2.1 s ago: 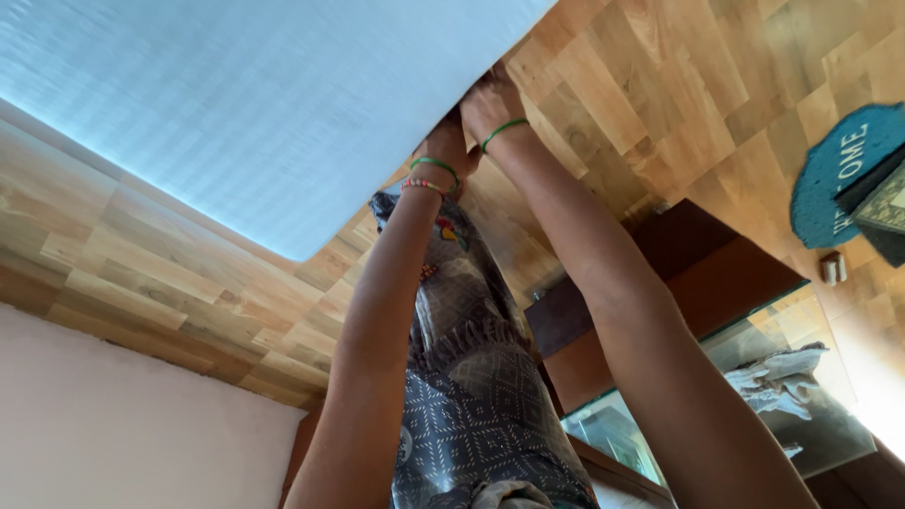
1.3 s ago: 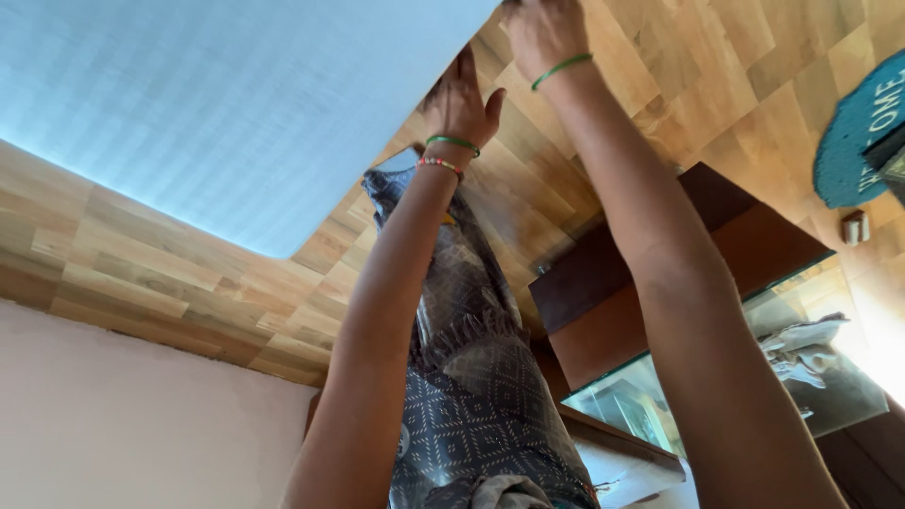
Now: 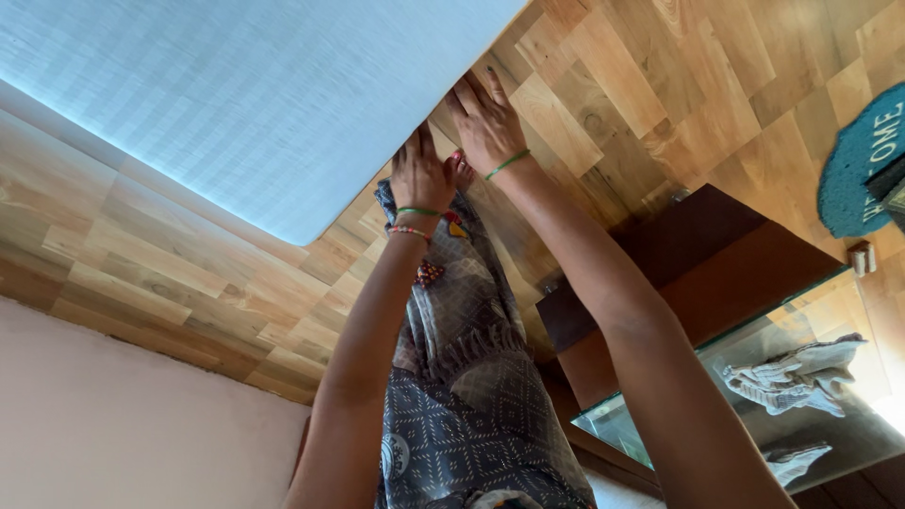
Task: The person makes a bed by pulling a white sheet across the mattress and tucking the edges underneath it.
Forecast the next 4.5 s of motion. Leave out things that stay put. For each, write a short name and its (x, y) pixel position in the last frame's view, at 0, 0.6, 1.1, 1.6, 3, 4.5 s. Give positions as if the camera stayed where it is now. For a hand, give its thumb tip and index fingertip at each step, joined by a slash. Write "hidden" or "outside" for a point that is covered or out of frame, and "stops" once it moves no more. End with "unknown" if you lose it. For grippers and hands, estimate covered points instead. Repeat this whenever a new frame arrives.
white bed sheet: (262, 85) (280, 71) (288, 103) (317, 86) (472, 59) (327, 107)
left hand: (452, 155)/(416, 115) (462, 171)/(421, 132) (417, 181)/(384, 147) (410, 202)/(372, 175) (386, 195)/(380, 187) (316, 330)/(323, 331)
right hand: (463, 113)/(448, 77) (450, 120)/(447, 96) (442, 131)/(420, 93) (400, 173)/(393, 153) (419, 179)/(422, 179) (460, 220)/(416, 186)

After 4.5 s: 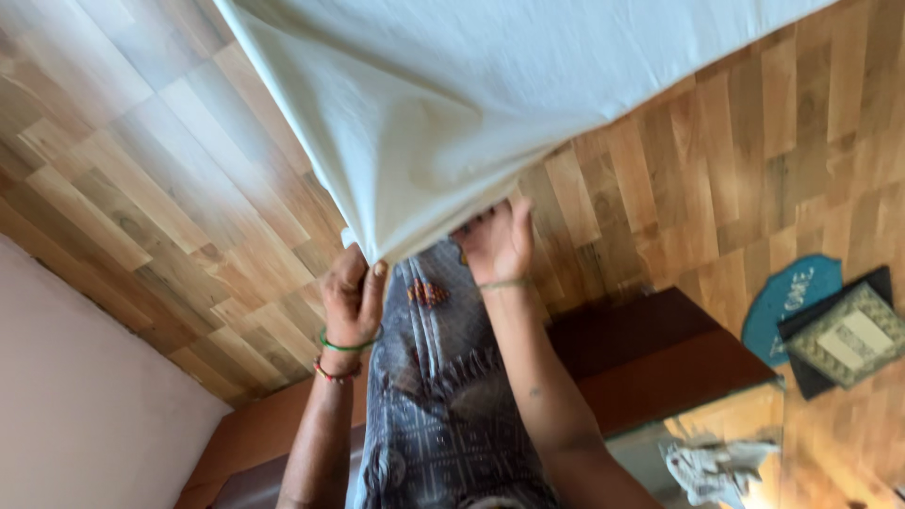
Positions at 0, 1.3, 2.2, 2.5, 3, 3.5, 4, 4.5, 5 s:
white bed sheet: (452, 78) outside outside outside outside outside outside outside outside
left hand: (376, 261)/(376, 268) (574, 374)/(571, 336) (646, 302)/(615, 316) (681, 252)/(656, 251) (639, 278)/(603, 271) (549, 180)/(572, 185) (517, 201)/(522, 204) (486, 483)/(502, 450) (661, 403)/(634, 414)
right hand: (519, 200)/(480, 172) (585, 351)/(568, 344) (799, 187)/(754, 168) outside outside outside outside outside outside

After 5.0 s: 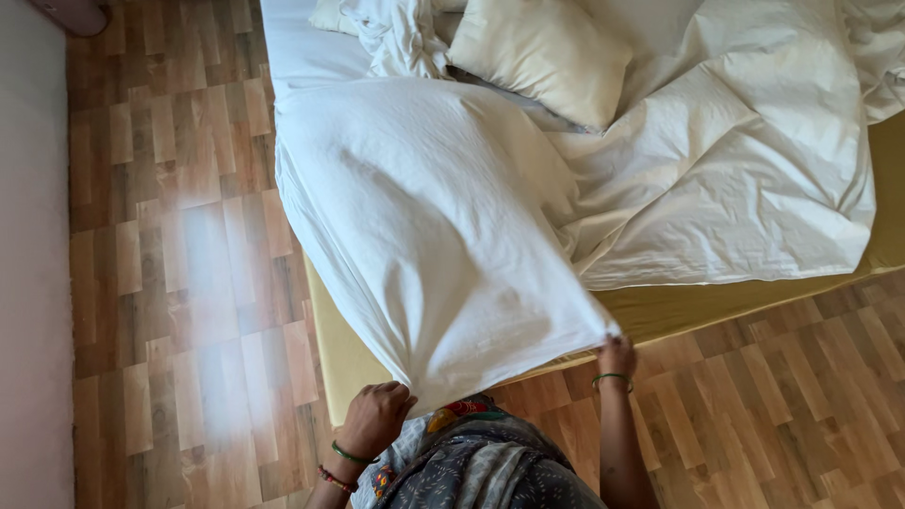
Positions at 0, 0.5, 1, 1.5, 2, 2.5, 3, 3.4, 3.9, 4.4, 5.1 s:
white bed sheet: (523, 170) (515, 180) (515, 173) (528, 171) (518, 176) (534, 172) (510, 165) (486, 154) (507, 127) (528, 98) (526, 36)
left hand: (413, 396)/(400, 405) (450, 374)/(441, 375) (423, 366)/(427, 319) (342, 318)/(359, 288) (347, 361)/(357, 355) (395, 365)/(398, 329) (412, 389)/(395, 360) (387, 388)/(372, 352) (358, 318)/(376, 274) (378, 233)/(374, 235) (420, 198)/(403, 198)
right hand: (607, 324)/(623, 322) (442, 368)/(430, 335) (457, 372)/(436, 365) (494, 350)/(472, 344) (480, 368)/(459, 370) (412, 393)/(402, 337) (402, 375)/(389, 354) (403, 382)/(387, 365) (417, 347)/(409, 346) (454, 306)/(453, 305) (534, 269)/(541, 271)

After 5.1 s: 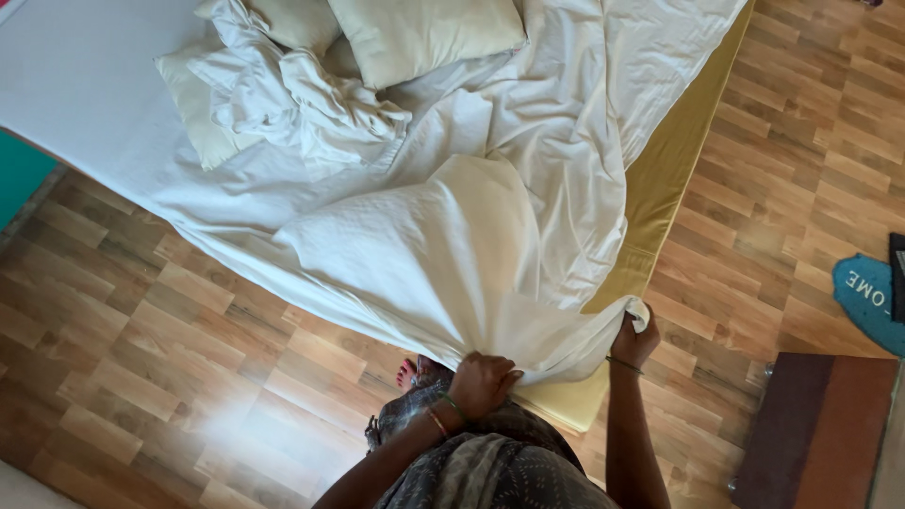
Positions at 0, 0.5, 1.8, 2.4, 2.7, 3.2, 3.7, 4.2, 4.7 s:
white bed sheet: (438, 163) (435, 160) (466, 173) (435, 151) (428, 146) (403, 173) (413, 182) (411, 162) (398, 132)
left hand: (517, 369)/(502, 379) (502, 352)/(497, 355) (366, 301)/(361, 307) (411, 307)/(410, 286) (313, 293)/(316, 288) (286, 282)/(295, 275) (258, 287)/(260, 276) (55, 247)/(39, 242) (169, 242)/(162, 232)
right hand: (623, 307)/(626, 300) (491, 356)/(482, 318) (402, 339)/(401, 295) (510, 291)/(499, 272) (494, 309)/(475, 286) (403, 295)/(410, 258) (328, 307)/(332, 300) (355, 278)/(356, 269) (228, 254)/(221, 202)

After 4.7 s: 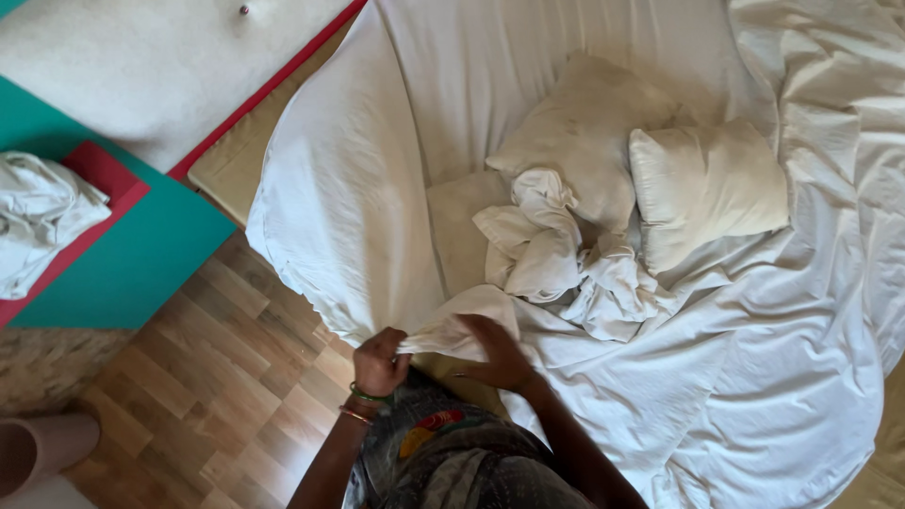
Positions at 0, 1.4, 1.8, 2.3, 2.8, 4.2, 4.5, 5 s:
white bed sheet: (665, 318) (450, 74) (466, 94) (439, 106) (428, 98) (421, 191) (424, 193) (422, 204)
left hand: (404, 343)/(403, 334) (300, 252)/(289, 242) (321, 289)/(307, 260) (252, 189)/(253, 182) (135, 103)/(134, 95) (186, 211)/(181, 211) (204, 220)/(192, 199) (217, 206)/(198, 210)
right hand: (457, 373)/(460, 319) (310, 294)/(314, 244) (341, 278)/(326, 272) (279, 266)/(268, 257) (294, 257)/(284, 242) (300, 288)/(309, 280) (303, 304)/(309, 297) (295, 308)/(297, 296)

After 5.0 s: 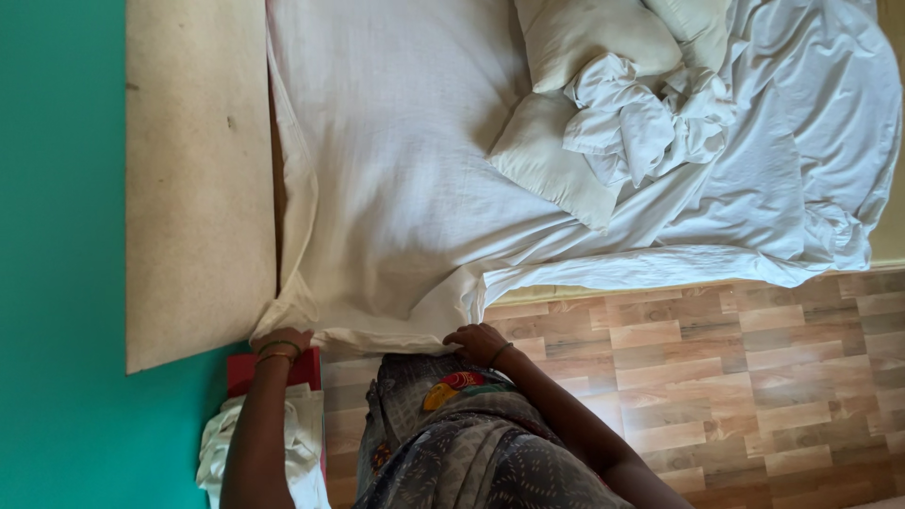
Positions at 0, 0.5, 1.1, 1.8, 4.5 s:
white bed sheet: (488, 198) (510, 183) (521, 161) (549, 109) (509, 67)
left hand: (313, 330)/(296, 345) (351, 308)/(334, 311) (443, 293)/(431, 290) (481, 184)/(458, 176) (416, 107)/(386, 117)
right hand: (456, 353)/(446, 343) (460, 346)/(449, 332) (490, 322)/(482, 312) (514, 200)/(501, 183) (368, 92)/(366, 84)

